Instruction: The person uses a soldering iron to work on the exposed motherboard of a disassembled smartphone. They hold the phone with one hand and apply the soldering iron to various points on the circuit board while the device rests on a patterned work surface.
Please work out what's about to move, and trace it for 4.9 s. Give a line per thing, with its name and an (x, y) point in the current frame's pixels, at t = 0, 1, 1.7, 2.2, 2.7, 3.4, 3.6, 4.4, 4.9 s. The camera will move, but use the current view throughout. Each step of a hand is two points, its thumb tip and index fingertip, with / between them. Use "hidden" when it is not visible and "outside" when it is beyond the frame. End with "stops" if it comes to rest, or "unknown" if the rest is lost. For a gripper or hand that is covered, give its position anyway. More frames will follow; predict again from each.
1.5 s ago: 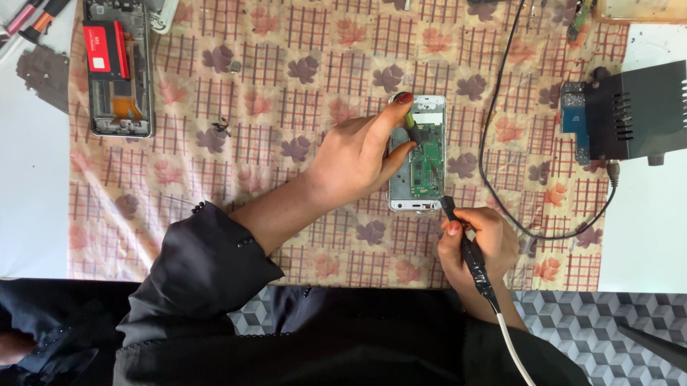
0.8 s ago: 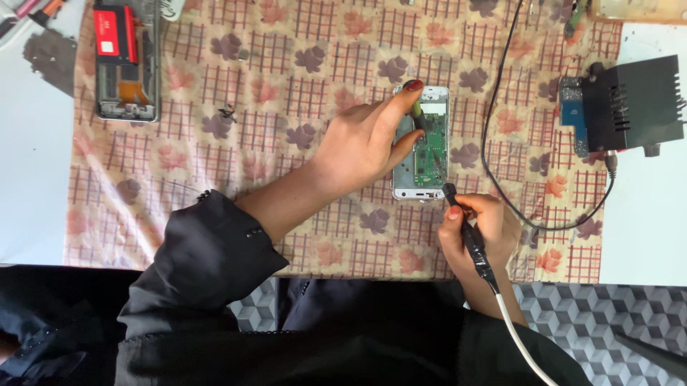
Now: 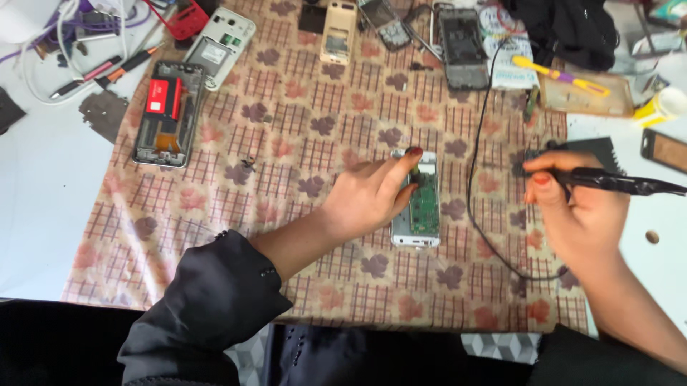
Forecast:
black soldering iron: (585, 178) (526, 184) (515, 191) (514, 187) (511, 189) (506, 197) (499, 209) stops
right hand: (535, 176)/(534, 173) (503, 179)/(490, 185) (483, 187)/(477, 186) (485, 181)/(476, 182) (478, 184)/(473, 184) (474, 189)/(472, 187) (468, 198)/(471, 195) (467, 199)/(469, 197) (470, 207)/(469, 194)

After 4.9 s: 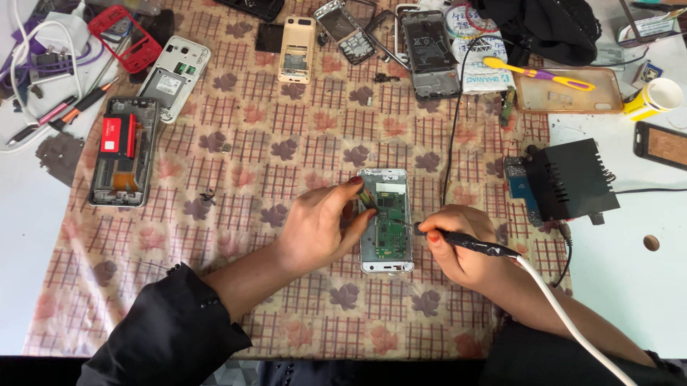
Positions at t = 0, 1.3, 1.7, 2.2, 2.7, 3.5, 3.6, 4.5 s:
black soldering iron: (457, 239) (453, 244) (450, 247) (442, 260) (452, 242) (434, 266) (432, 266) (436, 262)
left hand: (368, 211)/(357, 180) (364, 204)/(349, 167) (366, 207)/(354, 171) (367, 207)/(355, 170) (367, 206)/(355, 171) (367, 207)/(355, 171) (366, 207)/(355, 174) (368, 207)/(359, 177)
right hand: (427, 236)/(426, 225) (423, 241)/(423, 229) (418, 242)/(421, 230) (410, 249)/(416, 236) (422, 237)/(423, 227) (403, 253)/(409, 240) (403, 249)/(409, 238) (405, 250)/(412, 234)

